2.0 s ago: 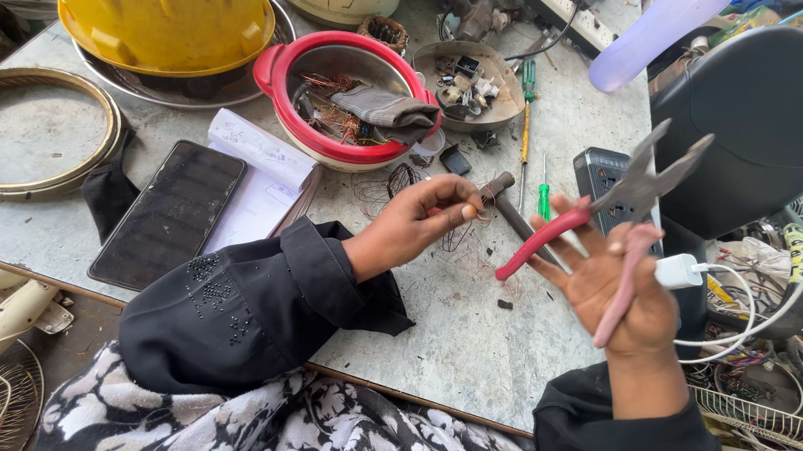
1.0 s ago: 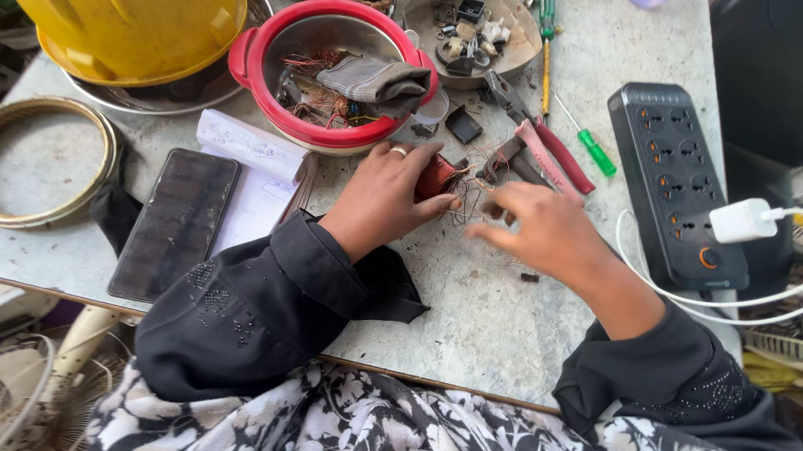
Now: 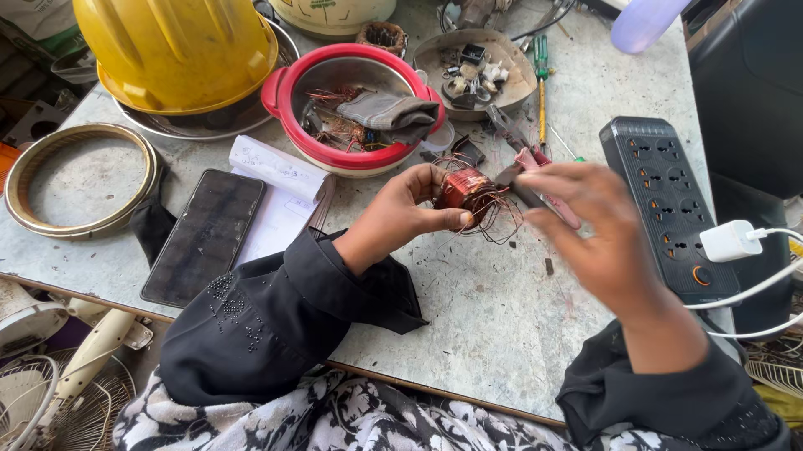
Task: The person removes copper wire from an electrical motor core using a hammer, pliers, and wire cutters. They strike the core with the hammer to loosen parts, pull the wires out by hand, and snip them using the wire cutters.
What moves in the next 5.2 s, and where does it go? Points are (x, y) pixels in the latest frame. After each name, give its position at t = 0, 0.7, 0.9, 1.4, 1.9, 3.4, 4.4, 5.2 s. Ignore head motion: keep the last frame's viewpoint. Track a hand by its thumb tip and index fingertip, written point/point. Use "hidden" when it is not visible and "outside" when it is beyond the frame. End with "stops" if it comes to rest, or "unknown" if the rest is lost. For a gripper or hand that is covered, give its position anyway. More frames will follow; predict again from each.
copper-wound motor coil: (465, 197) (429, 167) (371, 123) (423, 166) (447, 178) (427, 161) (456, 194) (456, 198)
tangle of loose copper wire: (504, 215) (636, 166) (599, 159) (485, 240) (517, 292) (556, 246) (506, 305) (542, 269)
left hand: (466, 221)/(458, 193) (431, 179)/(410, 166) (368, 141)/(355, 125) (435, 198)/(405, 165) (454, 212)/(422, 172) (433, 181)/(407, 154) (441, 182)/(441, 181) (447, 194)/(445, 186)
right hand: (523, 226)/(523, 189) (758, 131)/(744, 151) (648, 159)/(654, 168) (560, 193)/(557, 190) (505, 232)/(481, 219) (735, 150)/(700, 189) (506, 241)/(515, 235) (545, 229)/(548, 224)

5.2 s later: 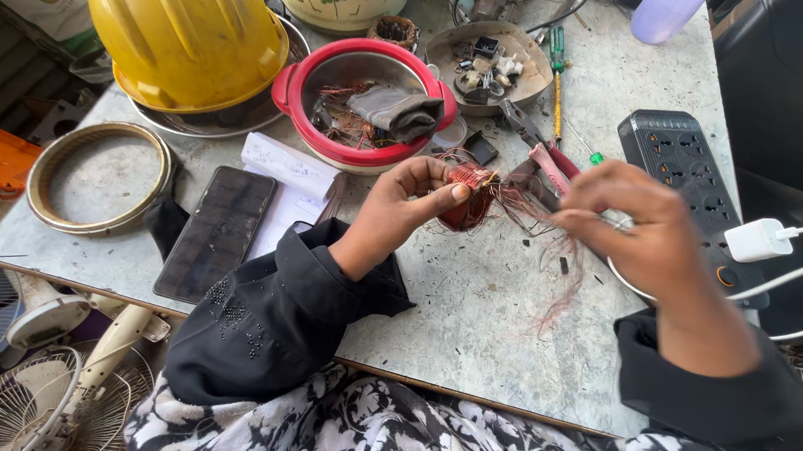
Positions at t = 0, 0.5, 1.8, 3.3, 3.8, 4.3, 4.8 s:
copper-wound motor coil: (465, 195) (467, 190) (483, 194) (465, 199) (464, 193) (478, 205) (476, 227)
tangle of loose copper wire: (555, 269) (527, 258) (423, 277) (461, 303) (440, 298) (482, 315) (533, 314)
left hand: (456, 192)/(455, 184) (467, 226)/(459, 171) (434, 195)/(471, 161) (466, 222)/(467, 175) (455, 204)/(462, 171) (472, 235)/(473, 187) (475, 252)/(474, 225)
right hand: (558, 228)/(561, 222) (613, 299)/(576, 223) (532, 206)/(535, 197) (511, 226)/(509, 213) (543, 227)/(542, 203) (521, 218)/(532, 214) (578, 189)/(574, 184)

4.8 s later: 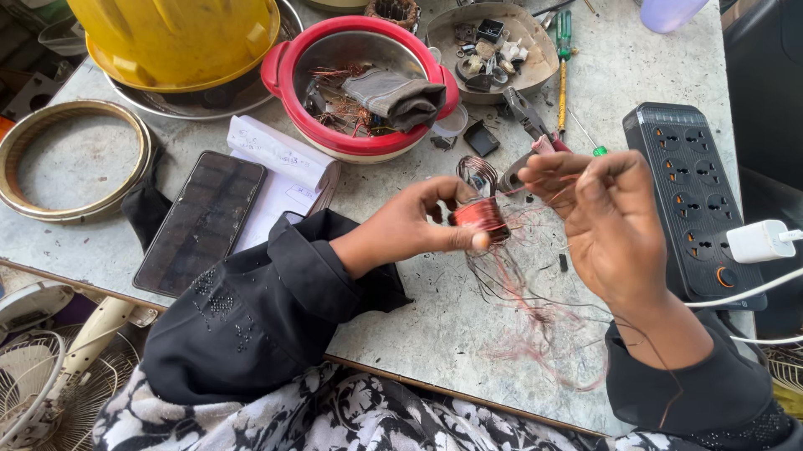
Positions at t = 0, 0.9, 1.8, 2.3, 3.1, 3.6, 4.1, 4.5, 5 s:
copper-wound motor coil: (479, 219) (487, 238) (442, 192) (466, 176) (468, 180) (423, 141) (468, 176) (443, 150) (455, 150)
tangle of loose copper wire: (537, 313) (540, 345) (544, 222) (535, 235) (516, 237) (477, 205) (495, 243) (477, 227) (498, 204)
left hand: (478, 246)/(476, 217) (484, 237)/(494, 238) (460, 186)/(440, 187) (475, 204)/(456, 186) (457, 178)/(463, 189) (404, 124)/(426, 136) (465, 194)/(470, 181) (430, 143)/(439, 156) (448, 171)/(447, 163)
right hand: (591, 185)/(587, 179) (518, 305)/(520, 298) (711, 300)/(711, 289) (600, 282)/(590, 217) (486, 267)/(516, 215) (475, 274)/(470, 263) (510, 223)/(487, 201) (505, 273)/(500, 262) (512, 237)/(540, 185)

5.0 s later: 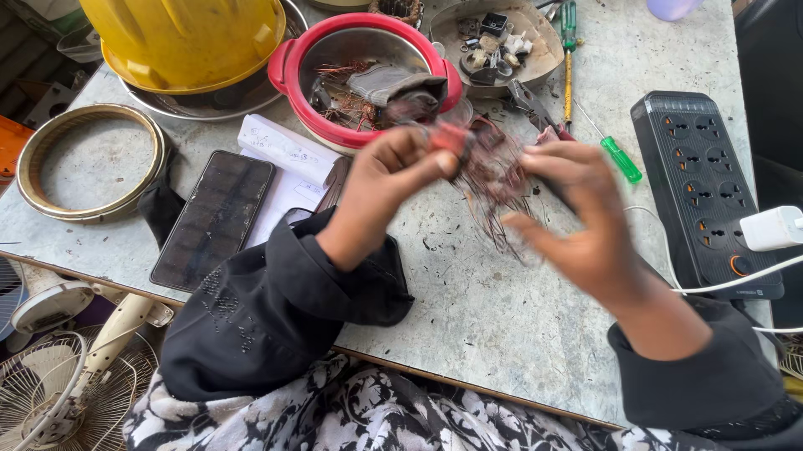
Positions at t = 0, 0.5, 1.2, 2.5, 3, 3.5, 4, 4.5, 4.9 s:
copper-wound motor coil: (450, 143) (426, 132) (448, 162) (409, 262) (361, 249) (435, 300) (470, 273) (456, 281) (442, 263)
tangle of loose copper wire: (496, 194) (504, 200) (497, 233) (471, 259) (455, 268) (493, 295) (531, 239) (561, 289) (516, 237)
small orange wire sleeve: hidden hidden hidden hidden hidden hidden (499, 283) (492, 298) hidden
left hand: (444, 164)/(444, 156) (425, 149)/(428, 137) (465, 192)/(447, 172) (400, 317)/(401, 253) (349, 273)/(352, 230) (430, 354)/(426, 307) (454, 358)/(443, 273) (469, 323)/(442, 282) (451, 294)/(433, 273)
right hand: (511, 228)/(536, 174) (550, 210)/(557, 218) (500, 219)/(506, 180) (475, 293)/(494, 292) (491, 296)/(509, 287) (490, 331)/(497, 256) (529, 273)/(525, 253) (527, 284)/(521, 241) (640, 372)/(587, 315)

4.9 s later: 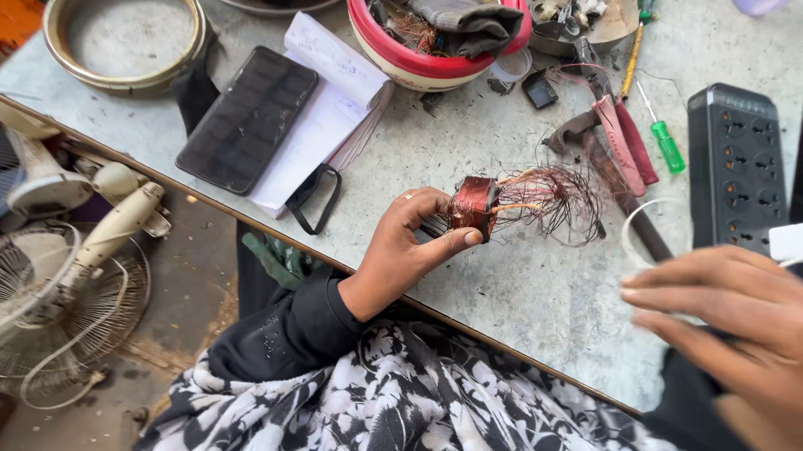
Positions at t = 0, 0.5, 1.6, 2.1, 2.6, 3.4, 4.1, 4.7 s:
copper-wound motor coil: (474, 209) (488, 212) (474, 208) (480, 216) (492, 212) (483, 219) (485, 214) (479, 219)
left hand: (478, 242)/(461, 219) (486, 255)/(464, 228) (484, 250)/(463, 229) (485, 258)/(466, 229) (515, 270)/(519, 239) (508, 271)/(514, 258) (509, 263)/(513, 250) (506, 265)/(520, 241)
right hand: (659, 349)/(624, 284) (514, 261)/(521, 251) (517, 275)/(507, 275) (543, 269)/(533, 266) (534, 264)/(532, 253) (529, 262)/(534, 253) (529, 254)/(532, 242) (529, 262)/(532, 251)

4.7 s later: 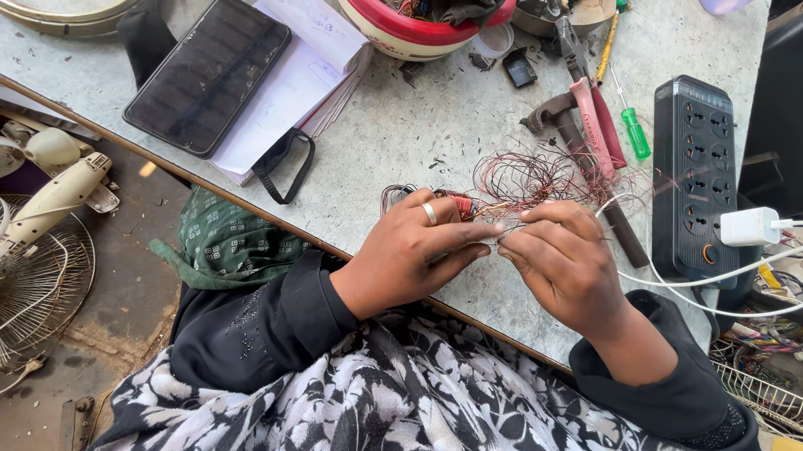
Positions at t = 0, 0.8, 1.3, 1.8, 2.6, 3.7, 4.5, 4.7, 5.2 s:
copper-wound motor coil: (457, 205) (459, 205) (422, 181) (429, 193) (427, 208) (429, 223) (420, 203) (424, 208) (435, 218)
tangle of loose copper wire: (533, 180) (533, 180) (533, 180) (533, 180) (533, 180) (533, 180) (533, 180) (533, 180) (511, 148)
left hand: (481, 255)/(498, 230) (478, 255)/(470, 245) (439, 222)/(434, 216) (449, 248)/(458, 234) (451, 237)/(443, 163) (450, 243)/(447, 189) (443, 244)/(432, 158) (441, 246)/(440, 169) (448, 257)/(450, 180)
right hand: (503, 253)/(507, 241) (499, 255)/(499, 238) (543, 258)/(541, 247) (483, 267)/(483, 237) (478, 214)/(469, 191) (471, 253)/(476, 245) (477, 322)/(460, 295) (477, 250)/(481, 232) (512, 210)/(495, 215)

